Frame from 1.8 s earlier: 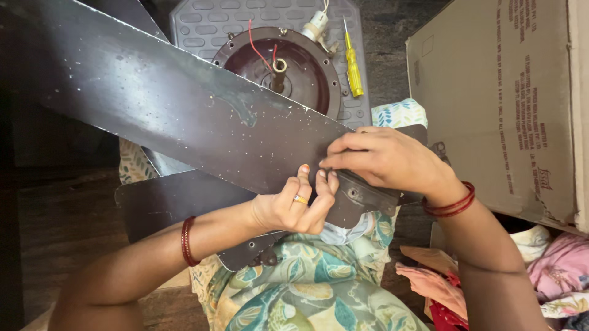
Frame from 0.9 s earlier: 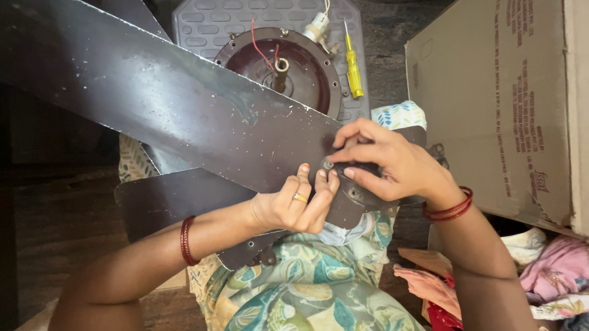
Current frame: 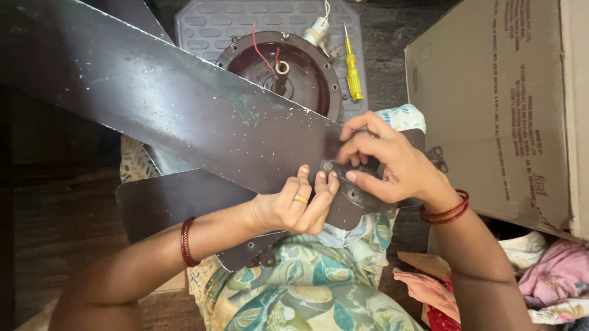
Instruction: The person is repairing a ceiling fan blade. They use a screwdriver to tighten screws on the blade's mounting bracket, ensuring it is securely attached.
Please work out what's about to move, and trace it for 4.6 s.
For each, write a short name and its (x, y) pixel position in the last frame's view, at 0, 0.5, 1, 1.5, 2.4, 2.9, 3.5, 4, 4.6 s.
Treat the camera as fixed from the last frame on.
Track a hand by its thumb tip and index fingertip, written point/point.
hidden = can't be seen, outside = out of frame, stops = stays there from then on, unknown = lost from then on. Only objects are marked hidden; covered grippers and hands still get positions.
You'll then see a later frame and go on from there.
left hand: (320, 183)/(329, 169) (318, 179)/(328, 168) (321, 185)/(332, 170) (320, 179)/(330, 170) (318, 175)/(330, 168) (318, 173)/(318, 171) (309, 165)/(324, 166) stops
right hand: (352, 176)/(347, 163) (339, 171)/(342, 159) (335, 172)/(335, 162) (339, 173)/(332, 165) (344, 174)/(333, 163) (338, 179)/(337, 169) (337, 176)/(332, 162) (331, 180)/(334, 166) (329, 172)/(338, 167)

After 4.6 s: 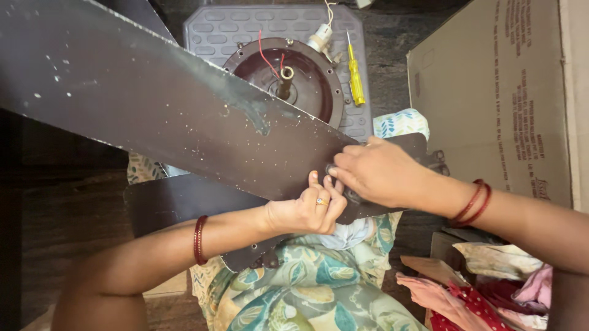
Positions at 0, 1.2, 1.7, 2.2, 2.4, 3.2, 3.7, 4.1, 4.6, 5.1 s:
dark brown fan blade with mounting bracket: (186, 114) (188, 125) (189, 131) (200, 139) (199, 142) (205, 133) (204, 141) (206, 142) (214, 149) (233, 133)
small metal screw: hidden hidden (367, 97) hidden hidden hidden hidden hidden hidden (419, 195)
left hand: (320, 173)/(335, 171) (322, 182)/(338, 169) (317, 175)/(339, 170) (329, 196)/(340, 171) (330, 196)/(340, 172) (333, 189)/(344, 168) (333, 191)/(344, 170) (339, 192)/(359, 171) (352, 186)/(380, 149) (342, 141)/(356, 122)
right hand: (338, 178)/(347, 173) (343, 101)/(341, 85) (370, 100)/(376, 94) (384, 206)/(388, 183) (396, 207)/(389, 185) (407, 214)/(391, 191) (406, 207)/(391, 187) (407, 202)/(409, 191) (421, 216)/(415, 205) (426, 202)/(431, 190)

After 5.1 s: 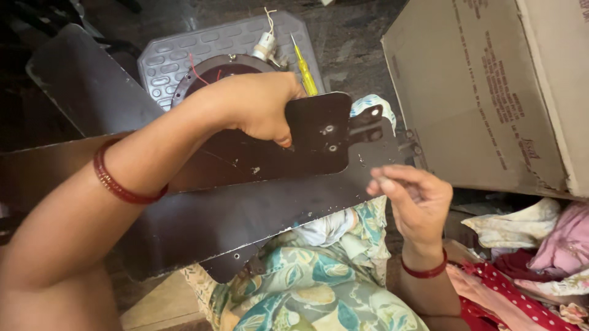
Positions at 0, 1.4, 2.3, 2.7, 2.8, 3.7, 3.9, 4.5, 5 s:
dark brown fan blade with mounting bracket: (179, 161) (202, 171) (144, 216) (123, 143) (124, 132) (133, 133) (131, 135) (134, 138) (138, 138)
small metal nut: hidden hidden hidden hidden hidden hidden hidden (315, 118) (303, 204)
small metal screw: (379, 179) (330, 130) hidden hidden hidden hidden hidden hidden hidden
left hand: (286, 145)/(300, 123) (293, 145)/(305, 126) (315, 238)/(326, 203) (290, 229)/(327, 211) (288, 222)/(323, 205) (281, 212)/(302, 204) (276, 203)/(312, 207) (289, 209)/(318, 206) (298, 220)/(319, 205)
right hand: (388, 185)/(389, 172) (341, 126)/(357, 105) (372, 220)/(383, 215) (334, 243)/(343, 241) (330, 233)/(335, 238) (304, 90)/(294, 83) (299, 92)/(294, 83) (320, 115)/(325, 114) (317, 211)/(308, 201)

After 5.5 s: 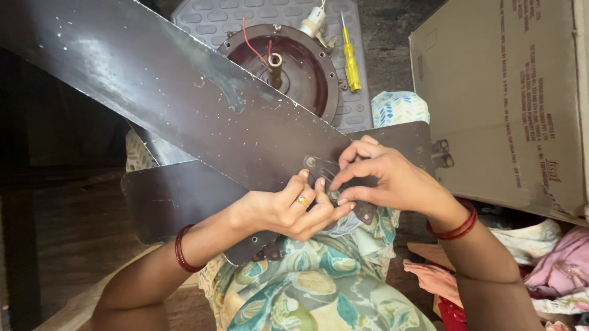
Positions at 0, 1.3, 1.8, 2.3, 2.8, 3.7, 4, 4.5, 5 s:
left hand: (326, 206)/(352, 198) (324, 201)/(348, 190) (328, 201)/(341, 185) (328, 203)/(350, 189) (329, 203)/(352, 190) (328, 205)/(352, 193) (323, 202)/(353, 193) (325, 202)/(353, 192) (323, 200)/(357, 199)
right hand: (345, 202)/(335, 187) (357, 189)/(347, 177) (348, 201)/(339, 188) (347, 197)/(340, 188) (354, 198)/(338, 191) (352, 201)/(342, 182) (374, 189)/(368, 189) (365, 206)/(346, 189) (376, 193)/(354, 188)

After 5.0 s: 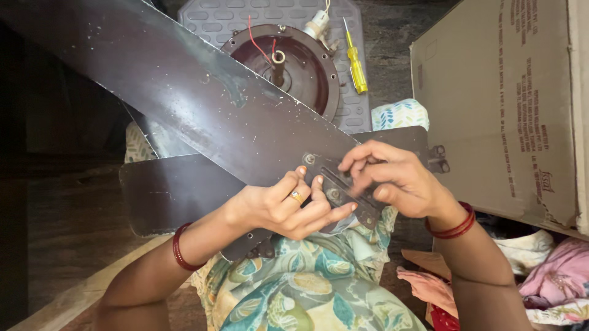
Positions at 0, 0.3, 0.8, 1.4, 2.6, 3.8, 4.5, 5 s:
left hand: (320, 200)/(356, 200) (320, 195)/(355, 199) (322, 202)/(356, 202) (327, 205)/(354, 196) (325, 202)/(357, 200) (335, 202)/(343, 186) (322, 189)/(357, 195) (333, 204)/(342, 187)
right hand: (375, 195)/(353, 189) (355, 198)/(348, 192) (355, 195)/(340, 190) (349, 202)/(343, 182) (348, 195)/(336, 183) (344, 194)/(338, 186) (354, 195)/(338, 184) (356, 194)/(343, 177)

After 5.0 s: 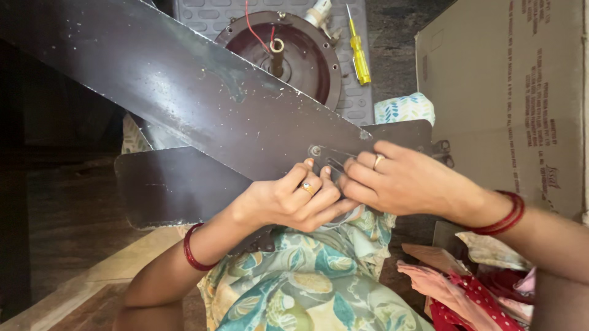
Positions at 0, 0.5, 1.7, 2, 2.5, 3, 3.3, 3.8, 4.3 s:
dark brown fan blade with mounting bracket: (179, 89) (180, 90) (176, 96) (178, 95) (177, 97) (178, 96) (175, 102) (181, 101) (182, 103)
left hand: (338, 202)/(348, 185) (337, 196)/(333, 185) (321, 173)/(361, 183) (323, 169)/(365, 183) (327, 176)/(364, 181) (323, 170)/(366, 182) (326, 178)/(364, 178) (343, 201)/(366, 180) (352, 209)/(369, 183)
right hand: (362, 192)/(348, 174) (358, 194)/(358, 183) (348, 85)/(345, 69) (350, 73)/(343, 63) (340, 61)/(330, 53) (347, 63)/(337, 57) (373, 43)/(370, 37) (345, 74)/(338, 61) (341, 71)/(343, 68)

